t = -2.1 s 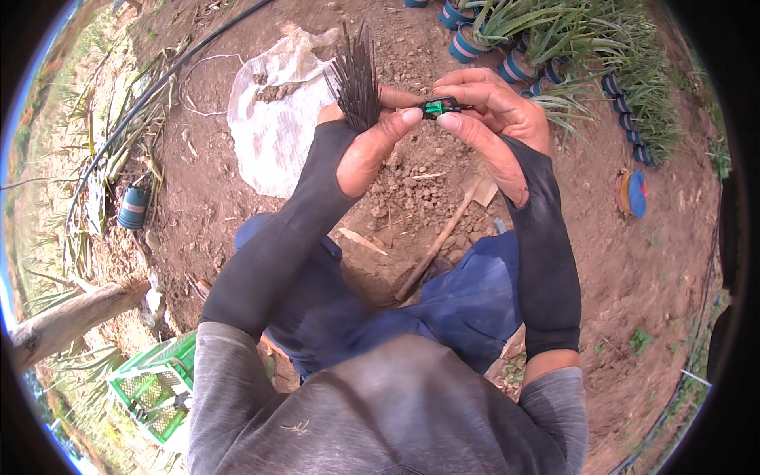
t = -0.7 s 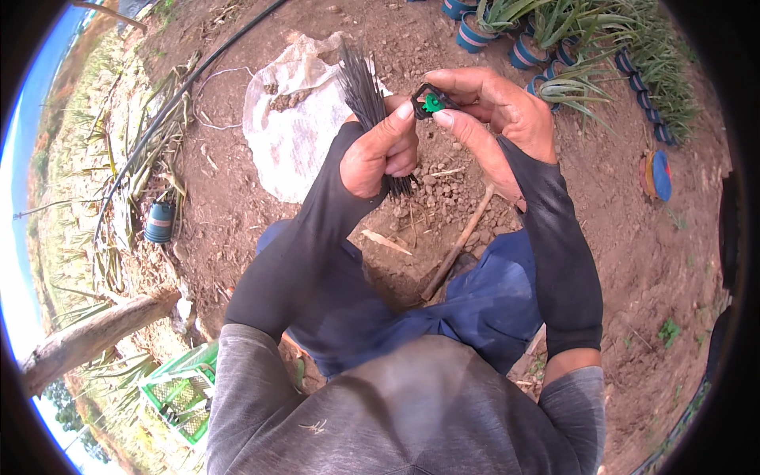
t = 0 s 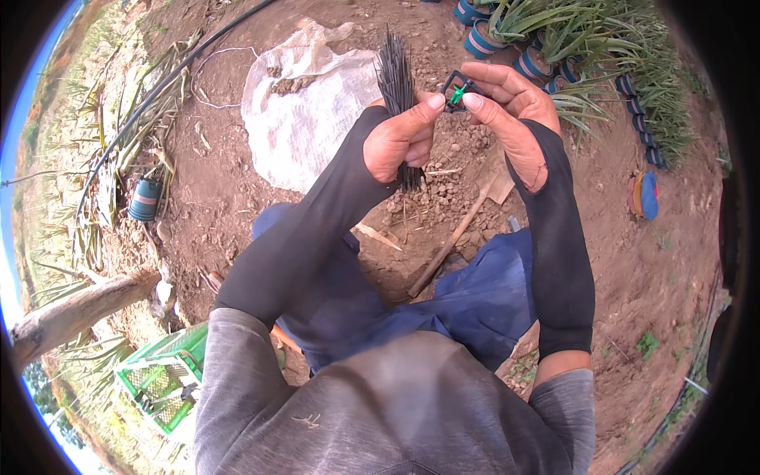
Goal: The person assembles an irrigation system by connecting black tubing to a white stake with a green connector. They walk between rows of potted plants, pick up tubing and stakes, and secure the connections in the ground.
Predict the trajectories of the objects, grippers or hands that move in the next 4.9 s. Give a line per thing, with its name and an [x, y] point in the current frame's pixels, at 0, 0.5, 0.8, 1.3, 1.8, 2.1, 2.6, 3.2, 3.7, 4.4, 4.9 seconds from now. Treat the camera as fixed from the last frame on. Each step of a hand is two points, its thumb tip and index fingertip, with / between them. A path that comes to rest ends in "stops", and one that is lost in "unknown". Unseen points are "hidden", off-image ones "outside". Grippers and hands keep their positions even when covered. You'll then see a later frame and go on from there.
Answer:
small green and black sprinkler head: [457, 93] [451, 106] [455, 108] [456, 102] [464, 94] [467, 97] [468, 95] [473, 100] stops
left hand: [436, 97]/[423, 122] [433, 96]/[439, 125] [437, 96]/[453, 124] [440, 96]/[455, 120] [452, 110]/[448, 122] [453, 115]/[453, 118] [454, 113]/[455, 113] [455, 117]/[459, 111] [456, 120]/[461, 112] [456, 116]/[458, 108] [456, 114]/[456, 108]
right hand: [469, 97]/[463, 69] [463, 97]/[459, 100] [466, 98]/[460, 104] [463, 91]/[468, 104] [470, 105]/[483, 67] [471, 113]/[480, 63] [480, 110]/[474, 61] [483, 115]/[475, 82] [489, 117]/[484, 87] [488, 113]/[478, 87] [483, 109]/[474, 87]

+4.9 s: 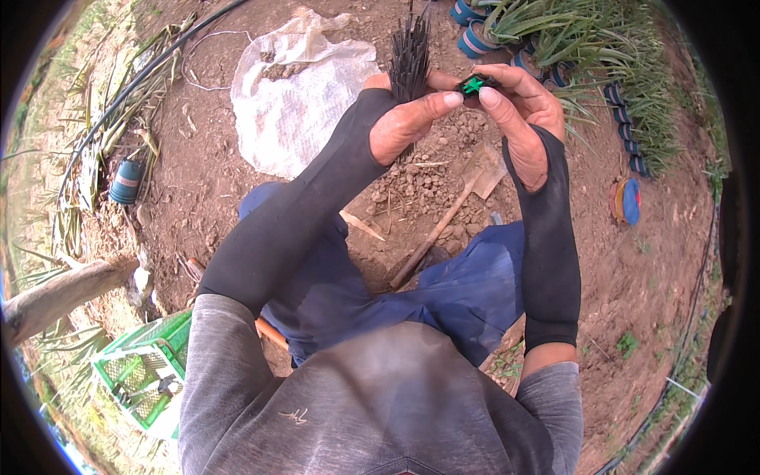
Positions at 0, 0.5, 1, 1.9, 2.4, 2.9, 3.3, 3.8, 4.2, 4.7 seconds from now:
bundle of black ties: [408, 71] [413, 70] [414, 75] [391, 91] [397, 82] [396, 83] [400, 80] [416, 88] [423, 85] [423, 84]
small green and black sprinkler head: [474, 87] [471, 87] [469, 86] [420, 80] [433, 81] [431, 80] [432, 79] [452, 90] [473, 88] [475, 88]
left hand: [458, 96]/[457, 92] [457, 99]/[456, 94] [458, 94]/[448, 91] [420, 90]/[416, 100] [420, 86]/[426, 92] [422, 86]/[417, 100] [425, 85]/[410, 106] [439, 92]/[425, 110] [458, 95]/[449, 109] [455, 91]/[445, 109]
right hand: [486, 93]/[478, 72] [484, 94]/[477, 80] [476, 93]/[474, 84] [459, 99]/[460, 91] [466, 97]/[466, 87] [461, 99]/[464, 81] [461, 100]/[457, 81] [472, 98]/[470, 82] [488, 96]/[482, 80] [489, 97]/[485, 78]

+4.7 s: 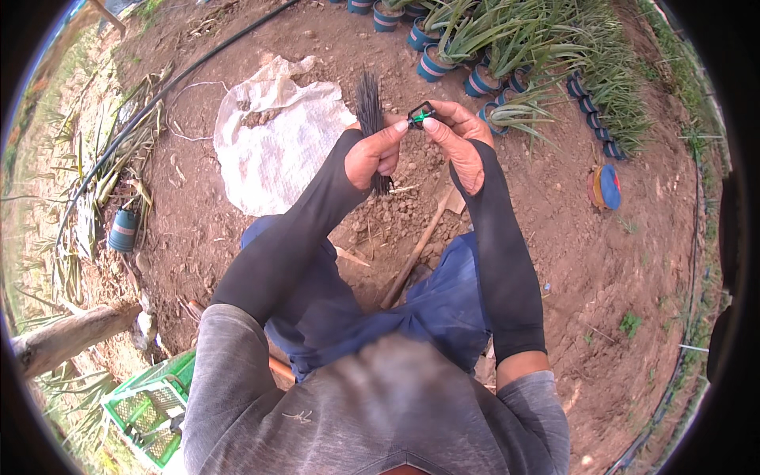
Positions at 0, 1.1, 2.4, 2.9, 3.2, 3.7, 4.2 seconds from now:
bundle of black ties: [372, 122] [268, 122] [327, 127] [321, 134] [317, 138] [312, 222] hidden
small green and black sprinkler head: [419, 116] [343, 150] hidden [325, 161] stops
left hand: [400, 123]/[394, 140] [278, 93]/[296, 97] [325, 108]/[344, 107] [321, 113]/[336, 115] [315, 125]/[333, 126] [319, 204]/[335, 210] [269, 372]/[293, 384]
right hand: [429, 123]/[424, 106] [345, 160]/[349, 151] [383, 164]/[388, 158] [394, 182]/[399, 175] [415, 191]/[410, 179] [449, 271]/[441, 261] [436, 474]/[427, 468]

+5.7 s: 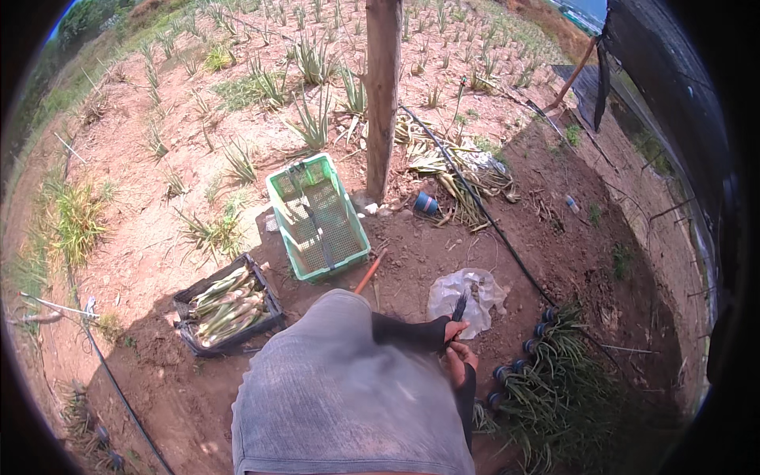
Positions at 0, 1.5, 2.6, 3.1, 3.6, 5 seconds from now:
bundle of black ties: [457, 312] [430, 200] [440, 99] [457, 94] [460, 99] [459, 105]
left hand: [471, 326]/[465, 336] [438, 194]/[444, 205] [448, 102]/[449, 105] [459, 97]/[458, 98] [463, 102]/[457, 104] [464, 106]/[465, 110]
right hand: [454, 351]/[454, 346] [469, 224]/[467, 224] [499, 124]/[498, 124] [474, 103]/[473, 103] [473, 102]/[473, 101] [469, 109]/[468, 109]

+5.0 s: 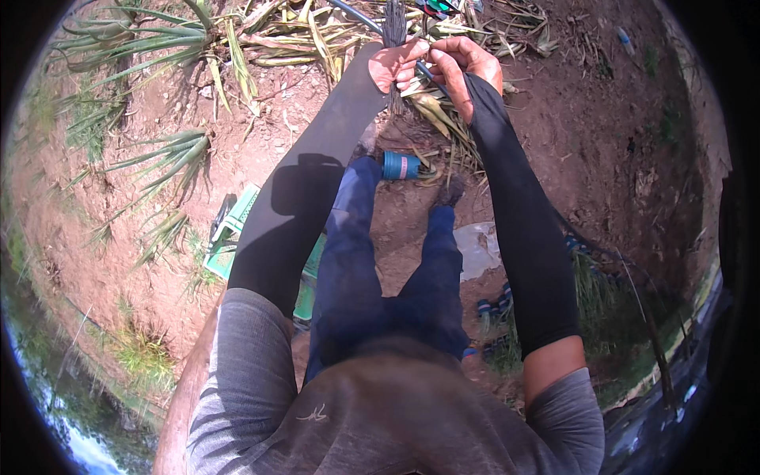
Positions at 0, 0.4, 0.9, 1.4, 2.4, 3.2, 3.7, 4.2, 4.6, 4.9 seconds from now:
bundle of black ties: [394, 42] [383, 32] [389, 25] [391, 59] [376, 16] [398, 40] [398, 43] [380, 31] [384, 25] [387, 20]
green sprinkler on a stake: [437, 6] [437, 6] [437, 6] [437, 6] outside [437, 4] outside [418, 1] [421, 3] outside
left hand: [418, 42]/[423, 58] [403, 39]/[417, 44] [422, 45]/[427, 52] [402, 38]/[423, 43] [407, 15]/[412, 25] [419, 15]/[408, 35] [420, 12]/[427, 25] [396, 26]/[403, 31] [424, 36]/[410, 31] [426, 31]/[418, 27]
right hand: [441, 55]/[437, 48] [444, 41]/[445, 34] [407, 55]/[404, 46] [427, 48]/[432, 31] [433, 28]/[432, 24] [440, 26]/[430, 10] [441, 25]/[432, 0] [435, 26]/[428, 22] [428, 21]/[433, 31] [442, 13]/[435, 11]

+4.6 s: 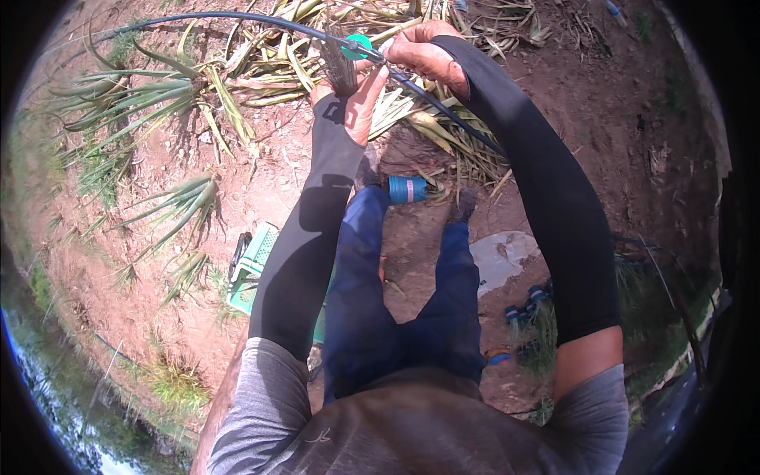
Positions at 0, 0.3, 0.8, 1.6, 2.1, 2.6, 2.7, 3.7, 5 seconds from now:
bundle of black ties: [340, 69] [341, 64] [333, 60] [341, 58] [343, 63] [343, 56] [343, 55] [333, 112] [521, 370]
green sprinkler on a stake: [357, 47] [352, 40] [358, 39] [383, 45] [393, 59] [381, 45] [379, 47] [353, 46] [353, 46]
left hand: [385, 73]/[371, 68] [385, 68]/[378, 62] [365, 73]/[369, 58] [368, 87]/[388, 67] [364, 88]/[379, 70] [373, 77]/[377, 73] [374, 84]/[381, 76] [361, 117]/[366, 121] [534, 375]/[526, 372]
right hand: [388, 53]/[398, 61] [399, 41]/[393, 40] [398, 62]/[393, 48] [420, 55]/[409, 46] [416, 68]/[411, 55] [419, 66]/[412, 49] [420, 65]/[410, 50] [446, 131]/[439, 135] [525, 415]/[526, 401]

